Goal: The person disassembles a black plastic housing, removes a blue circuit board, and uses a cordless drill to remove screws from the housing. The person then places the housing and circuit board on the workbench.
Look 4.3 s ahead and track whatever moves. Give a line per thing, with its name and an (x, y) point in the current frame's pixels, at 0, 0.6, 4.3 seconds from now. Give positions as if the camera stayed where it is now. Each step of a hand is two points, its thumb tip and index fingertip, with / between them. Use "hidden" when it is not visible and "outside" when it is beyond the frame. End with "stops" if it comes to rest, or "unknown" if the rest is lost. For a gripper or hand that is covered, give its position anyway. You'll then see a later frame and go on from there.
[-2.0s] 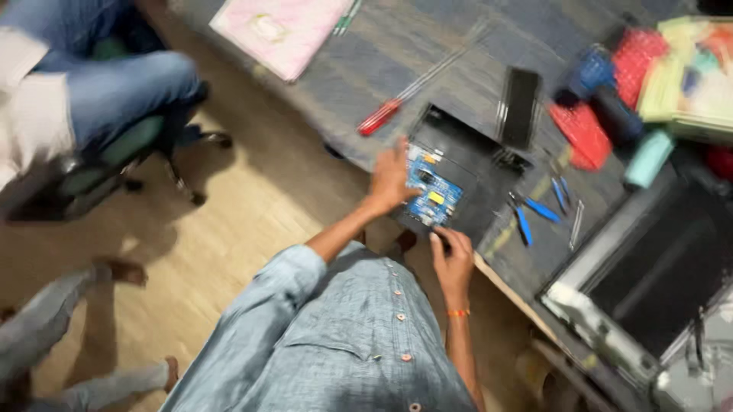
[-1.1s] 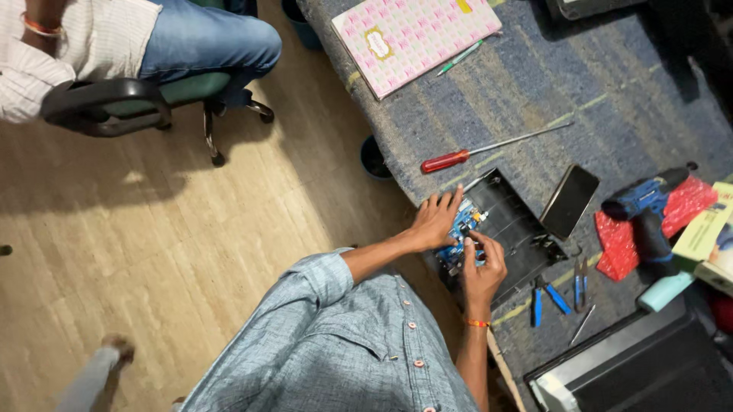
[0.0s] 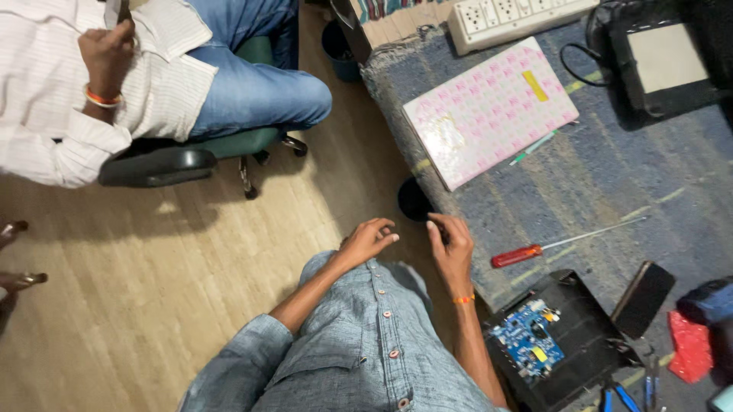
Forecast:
left hand: (395, 238)/(391, 226) (346, 140)/(343, 134) outside
right hand: (431, 224)/(432, 217) (378, 76)/(379, 69) outside

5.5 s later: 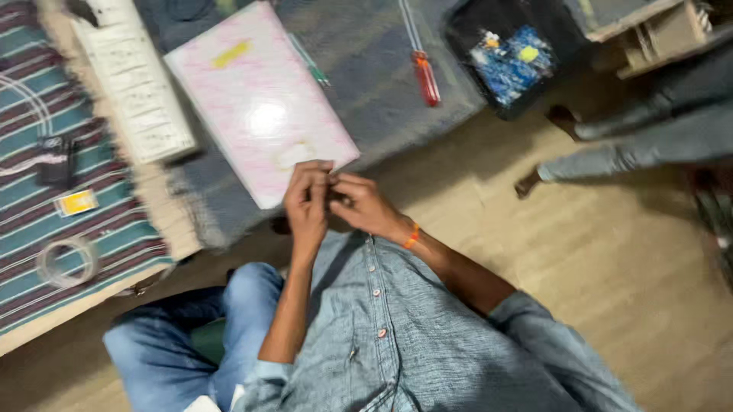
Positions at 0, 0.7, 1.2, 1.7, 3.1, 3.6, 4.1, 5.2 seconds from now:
black plastic housing: (515, 48) (515, 48) (512, 32) (520, 32) (517, 37) (523, 37) (525, 38) (530, 26)
metal tweezers: hidden (597, 129) (638, 20) outside (542, 7) outside outside hidden
left hand: (319, 175)/(329, 180) (555, 116)/(543, 104) (506, 74)/(474, 78) (494, 76)/(476, 75) stops
right hand: (330, 203)/(323, 184) (582, 134)/(584, 125) (626, 29)/(626, 20) (604, 10)/(600, 6) (552, 14)/(548, 19) outside (565, 3)/outside (506, 50)/(506, 44)

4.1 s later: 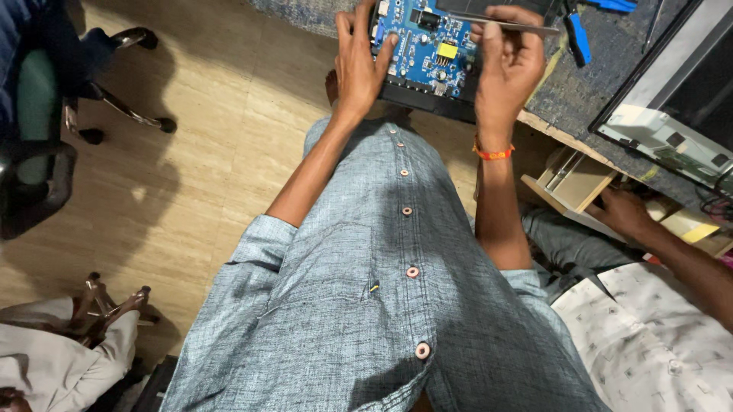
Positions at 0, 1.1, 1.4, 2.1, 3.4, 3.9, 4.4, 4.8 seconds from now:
black plastic housing: (470, 40) (476, 34) (473, 34) (460, 58) (453, 40) stops
blue circuit board: (426, 44) (407, 52) (408, 54) (413, 70) (413, 54) stops
left hand: (391, 35)/outside (391, 36)/outside (393, 35)/outside (386, 46)/(378, 23) (392, 35)/outside stops
right hand: (492, 25)/(497, 14) (407, 6)/outside (413, 9)/(413, 0) (416, 27)/(422, 28) (424, 6)/(422, 4) (425, 12)/(429, 9) (421, 13)/(433, 14) (416, 7)/(421, 2)

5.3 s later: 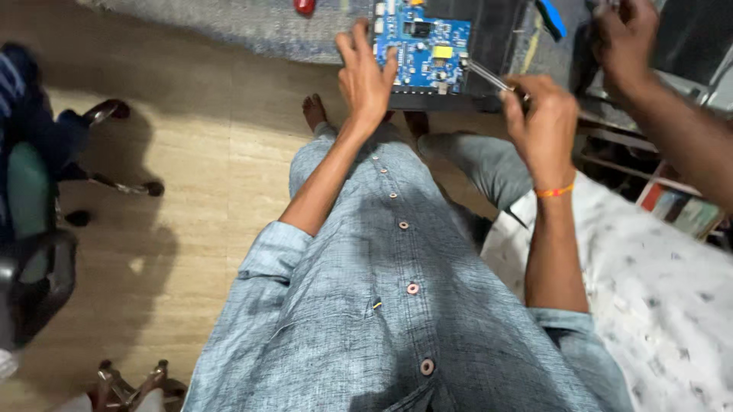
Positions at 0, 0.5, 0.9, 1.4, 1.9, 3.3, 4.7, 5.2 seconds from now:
black plastic housing: (452, 29) (450, 40) (450, 42) (448, 42) (448, 45) (442, 36) stops
metal tweezers: (497, 81) (487, 105) (486, 99) (472, 92) (470, 90) hidden hidden hidden
right hand: (505, 93)/(508, 82) (491, 110)/(494, 107) (491, 105)/(493, 101) (480, 99)/(483, 96) (480, 96)/(483, 94) (481, 98)/(490, 99) (478, 110)/(486, 103) (480, 99)/(483, 96)

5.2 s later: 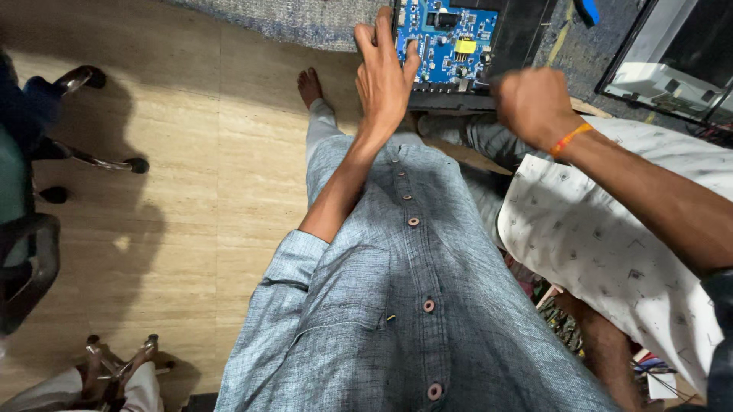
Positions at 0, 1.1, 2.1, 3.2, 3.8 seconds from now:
black plastic housing: (474, 29) (477, 33) (484, 24) (470, 37) (452, 62)
blue circuit board: (447, 44) (451, 46) (451, 47) (608, 47) (576, 42)
metal tweezers: hidden (491, 84) (507, 21) hidden (606, 52)
left hand: (414, 41)/(386, 7) (415, 42)/(387, 5) (403, 42)/(387, 10) (391, 39)/(381, 13) (353, 73)/(350, 48)
right hand: (503, 98)/(507, 94) (500, 84)/(503, 83) (484, 32)/(491, 37) (672, 33)/(653, 32) (590, 57)/(580, 65)

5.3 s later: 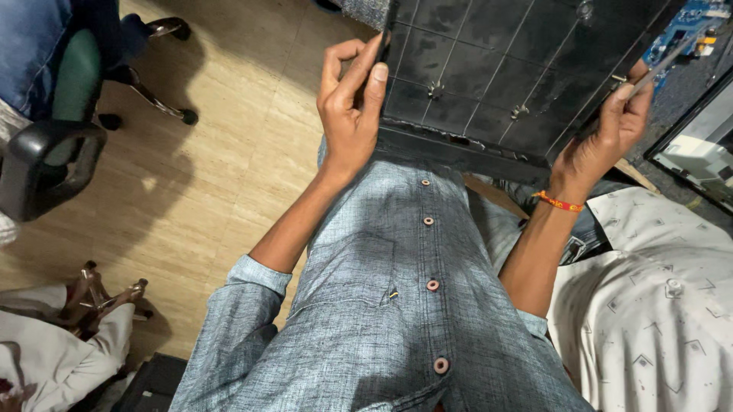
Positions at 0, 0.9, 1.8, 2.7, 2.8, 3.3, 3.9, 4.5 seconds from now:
black plastic housing: (515, 51) (529, 52) (531, 69) (515, 63) (515, 63) (471, 42) outside outside
metal tweezers: (653, 71) (676, 76) (687, 87) (660, 72) (658, 72) (580, 58) (574, 32) (559, 30)
left hand: (382, 70)/(379, 36) (383, 77)/(381, 39) (385, 66)/(383, 30) (380, 65)/(383, 29) (381, 65)/(384, 29) (359, 57)/(354, 27) outside outside
right hand: (625, 86)/(635, 59) (638, 97)/(652, 68) (651, 99)/(658, 68) (621, 95)/(631, 70) (618, 95)/(630, 70) (557, 85)/(560, 70) (552, 49)/(586, 27) (567, 64)/(579, 51)

